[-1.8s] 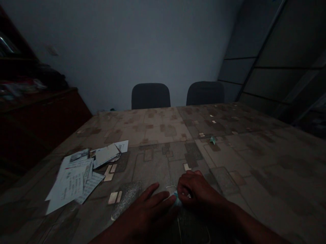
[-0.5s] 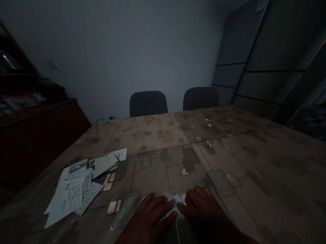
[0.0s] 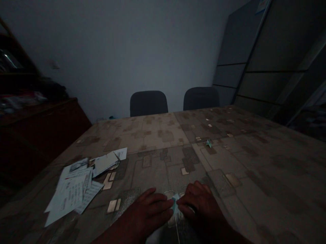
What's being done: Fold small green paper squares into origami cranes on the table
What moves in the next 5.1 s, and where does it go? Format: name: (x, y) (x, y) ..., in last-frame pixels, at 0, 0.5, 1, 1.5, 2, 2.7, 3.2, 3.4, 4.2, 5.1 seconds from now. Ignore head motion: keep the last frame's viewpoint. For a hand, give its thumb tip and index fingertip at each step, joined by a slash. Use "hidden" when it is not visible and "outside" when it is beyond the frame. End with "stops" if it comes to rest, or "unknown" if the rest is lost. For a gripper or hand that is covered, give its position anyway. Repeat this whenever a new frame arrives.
small light blue-green folded paper: (175, 202) (176, 202) (174, 204) (173, 196) (172, 191) (169, 185) (171, 186) (172, 185) (170, 187) (172, 188)
left hand: (161, 221)/(176, 215) (165, 215)/(174, 211) (164, 215)/(170, 210) (178, 200)/(174, 206) (175, 194)/(172, 201) (171, 189)/(170, 192) (173, 189)/(176, 193) (173, 189)/(175, 193) (174, 190)/(171, 196) (173, 188)/(170, 190)
right hand: (179, 207)/(179, 208) (179, 206)/(178, 198) (180, 204)/(176, 197) (178, 197)/(177, 188) (174, 193)/(176, 194) (179, 191)/(178, 191) (175, 190)/(176, 189) (176, 186)/(177, 188) (175, 190)/(174, 186) (171, 191)/(179, 195)

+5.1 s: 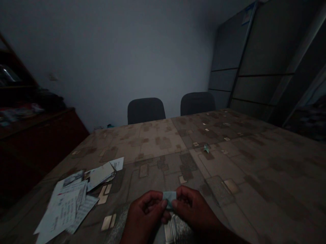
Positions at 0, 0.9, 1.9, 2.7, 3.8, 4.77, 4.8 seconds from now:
small light blue-green folded paper: (170, 199) (168, 196) (168, 199) (165, 201) (169, 202) (167, 205) (166, 206)
left hand: (171, 199)/(167, 201) (168, 198)/(166, 200) (169, 199)/(165, 203) (167, 197)/(161, 208) (173, 203)/(165, 210) (171, 205)/(165, 207) (172, 205)/(165, 208)
right hand: (168, 203)/(177, 206) (172, 198)/(176, 198) (170, 206)/(177, 208) (170, 208)/(172, 209) (169, 208)/(176, 209) (170, 207)/(175, 207) (170, 207)/(175, 207)

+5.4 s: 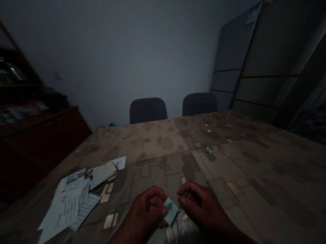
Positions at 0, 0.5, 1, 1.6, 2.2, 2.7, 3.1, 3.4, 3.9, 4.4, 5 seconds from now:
small light blue-green folded paper: (170, 211) (171, 211) (171, 196) (173, 196) (176, 204) (176, 205) (176, 204) (176, 204) (177, 204) (176, 203) (179, 203)
left hand: (171, 209)/(165, 205) (172, 208)/(169, 206) (174, 195)/(169, 197) (176, 197)/(170, 190) (175, 211)/(174, 212) (172, 211)/(175, 214) (171, 213)/(173, 215) (174, 213)/(174, 214) (175, 208)/(175, 214) (173, 210)/(175, 214) (176, 205)/(176, 209)
right hand: (179, 201)/(178, 200) (179, 207)/(180, 200) (177, 199)/(178, 197) (178, 201)/(175, 204) (180, 209)/(179, 211) (183, 211)/(180, 210) (188, 209)/(180, 214) (187, 211)/(181, 213) (184, 216)/(181, 210) (180, 209)/(183, 211) (182, 200)/(184, 200)

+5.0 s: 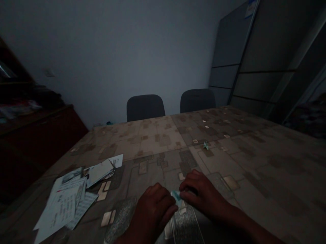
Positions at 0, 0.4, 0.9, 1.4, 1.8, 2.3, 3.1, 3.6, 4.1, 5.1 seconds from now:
small light blue-green folded paper: (176, 199) (173, 200) (174, 206) (174, 201) (174, 196) stops
left hand: (174, 201)/(174, 204) (169, 201)/(172, 196) (170, 202)/(169, 206) (170, 202)/(172, 199) (173, 204)/(174, 206) (173, 205)/(175, 205) (171, 202)/(171, 208) (167, 199)/(170, 203) (166, 198)/(169, 201) (169, 210)/(175, 204)
right hand: (180, 196)/(181, 196) (181, 204)/(177, 201) (181, 203)/(179, 202) (182, 202)/(178, 200) (182, 197)/(179, 197) (182, 197)/(178, 198) (180, 203)/(178, 201) (181, 199)/(179, 199) (181, 198)/(179, 198) (182, 194)/(179, 200)

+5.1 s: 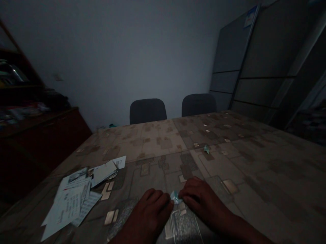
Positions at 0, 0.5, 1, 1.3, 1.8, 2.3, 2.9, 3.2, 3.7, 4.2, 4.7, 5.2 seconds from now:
small light blue-green folded paper: (175, 197) (175, 198) (175, 199) (176, 198) (173, 199) (174, 186) (179, 193) (175, 190) (177, 191) (176, 193) stops
left hand: (170, 212)/(176, 206) (168, 213)/(175, 206) (168, 211)/(178, 204) (168, 205)/(175, 202) (165, 194)/(169, 195) (172, 184)/(173, 193) (177, 193)/(177, 197) (172, 184)/(174, 192) (179, 189)/(175, 198) (178, 191)/(171, 200) (178, 190)/(171, 201) (179, 192)/(174, 202)
right hand: (183, 197)/(180, 202) (184, 207)/(181, 210) (186, 207)/(180, 211) (184, 200)/(181, 204) (178, 203)/(180, 204) (182, 186)/(182, 191) (183, 197)/(185, 198) (179, 189)/(180, 193) (178, 191)/(181, 193) (176, 193)/(180, 192) (180, 185)/(178, 195) (178, 187)/(181, 197)

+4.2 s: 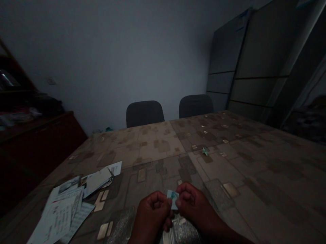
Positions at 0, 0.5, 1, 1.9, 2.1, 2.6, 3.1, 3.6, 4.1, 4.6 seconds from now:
left hand: (175, 197)/(168, 207) (176, 196)/(169, 208) (177, 199)/(171, 209) (179, 202)/(171, 213) (178, 200)/(171, 212) (176, 195)/(169, 206) (174, 194)/(167, 208) (178, 198)/(171, 205) (178, 198)/(172, 208) (178, 201)/(169, 210)
right hand: (173, 199)/(178, 198) (177, 191)/(176, 201) (175, 193)/(179, 203) (179, 186)/(179, 201) (176, 195)/(178, 199) (175, 198)/(180, 201) (174, 200)/(179, 203) (174, 198)/(179, 203) (175, 196)/(181, 200) (173, 199)/(179, 200)

